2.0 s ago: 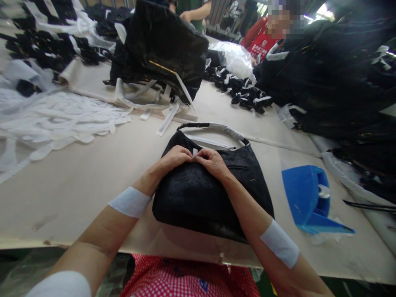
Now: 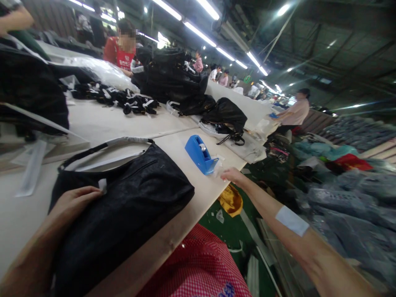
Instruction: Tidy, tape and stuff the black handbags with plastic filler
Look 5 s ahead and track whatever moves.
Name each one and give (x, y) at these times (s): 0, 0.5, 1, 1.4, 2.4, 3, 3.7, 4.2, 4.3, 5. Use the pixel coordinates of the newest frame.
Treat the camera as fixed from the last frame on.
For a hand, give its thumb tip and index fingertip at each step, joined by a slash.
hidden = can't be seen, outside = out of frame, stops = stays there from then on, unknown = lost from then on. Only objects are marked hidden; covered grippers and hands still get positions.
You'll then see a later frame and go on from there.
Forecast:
small white zipper-pull wrap: (103, 186) (104, 189) (108, 187) (107, 186) (110, 189) (108, 188) (107, 187) stops
left hand: (110, 189)/(107, 193) (107, 197)/(109, 199) (106, 198)/(110, 199) (105, 199)/(110, 198) (107, 197)/(107, 199) (106, 195)/(102, 199) (104, 196)/(105, 198) (93, 203)/(106, 198) (93, 201)/(103, 196) (106, 193)/(107, 196)
right hand: (224, 177)/(228, 178) (96, 199)/(105, 198) (109, 195)/(112, 196) (108, 193)/(112, 196) (116, 187)/(114, 189) (105, 197)/(108, 195) (107, 196)/(112, 195) (108, 195)/(110, 194) stops

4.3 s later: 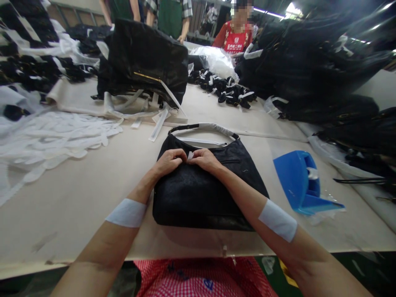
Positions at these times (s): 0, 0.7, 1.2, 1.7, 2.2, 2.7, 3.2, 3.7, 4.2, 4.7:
left hand: (179, 162)/(186, 162) (188, 161)/(187, 164) (189, 163)/(186, 166) (186, 162)/(186, 165) (187, 161)/(186, 166) (188, 162)/(185, 163) (183, 163)/(190, 162) (184, 161)/(184, 165) (184, 161)/(185, 165) (182, 154)/(185, 157)

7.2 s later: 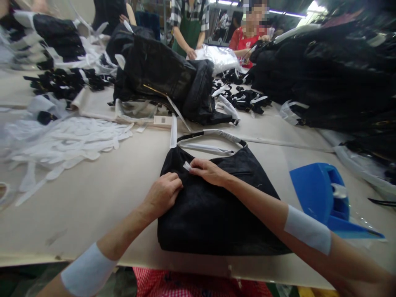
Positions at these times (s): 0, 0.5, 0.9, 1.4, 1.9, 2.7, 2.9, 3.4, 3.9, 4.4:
black handbag with white-wrapped handle: (218, 201) (224, 201) (225, 202) (223, 202) (223, 208) (218, 220) (219, 220) (219, 220) (219, 220) (212, 220)
small white zipper-pull wrap: (187, 166) (200, 165) (196, 167) (195, 175) (198, 181) (200, 190) (198, 191) (198, 191) (198, 191) hidden
left hand: (180, 185)/(181, 191) (185, 180)/(192, 178) (192, 180)/(194, 180) (191, 174)/(194, 178) (190, 177)/(193, 184) (191, 197)/(195, 196) (188, 195)/(194, 194) (190, 191)/(192, 195) (193, 196)/(206, 190) (199, 194)/(197, 198)
right hand: (189, 170)/(190, 172) (205, 168)/(204, 169) (201, 170)/(200, 171) (199, 177)/(194, 180) (201, 181)/(194, 179) (207, 193)/(202, 191) (205, 193)/(202, 192) (204, 192)/(202, 192) (212, 181)/(209, 178) (238, 169)/(243, 164)

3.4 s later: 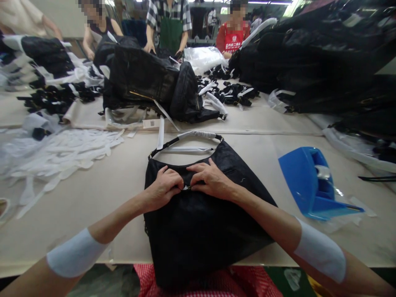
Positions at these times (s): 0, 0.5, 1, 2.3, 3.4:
black handbag with white-wrapped handle: (206, 213) (206, 213) (200, 213) (210, 194) (191, 195)
left hand: (178, 189)/(180, 192) (181, 193)/(193, 186) (186, 191)/(185, 194) (122, 162)/(113, 149) (186, 186)/(187, 165)
right hand: (191, 188)/(190, 189) (199, 177)/(196, 175) (225, 163)/(231, 157) (239, 192)/(237, 157) (226, 190)/(222, 172)

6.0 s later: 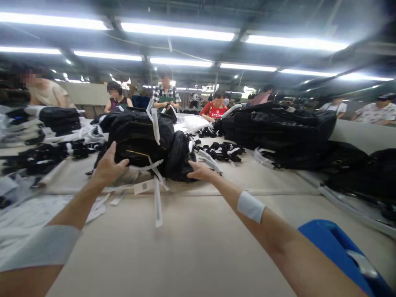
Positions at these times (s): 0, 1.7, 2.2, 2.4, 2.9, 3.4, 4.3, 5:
black handbag with white-wrapped handle: (179, 157) outside outside outside outside stops

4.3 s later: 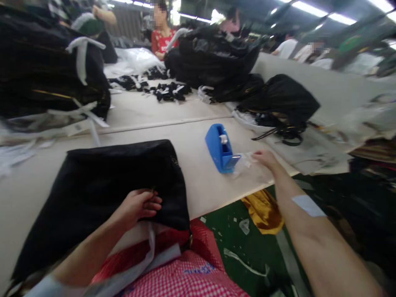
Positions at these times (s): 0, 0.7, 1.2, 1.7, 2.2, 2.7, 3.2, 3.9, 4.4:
small white paper square: (250, 156) (154, 206) (151, 206) (146, 211) (153, 208) stops
left hand: (157, 195)/(156, 194) (149, 207)/(156, 197) (155, 206)/(157, 199) (150, 205)/(148, 207) (156, 202)/(157, 202) (154, 200)/(157, 200) (157, 200)/(158, 201) (158, 202)/(159, 203) (154, 202)/(158, 201)
right hand: (255, 152)/(256, 156) (152, 199)/(160, 197) (159, 188)/(160, 194) (155, 192)/(151, 192) (150, 191)/(150, 188) stops

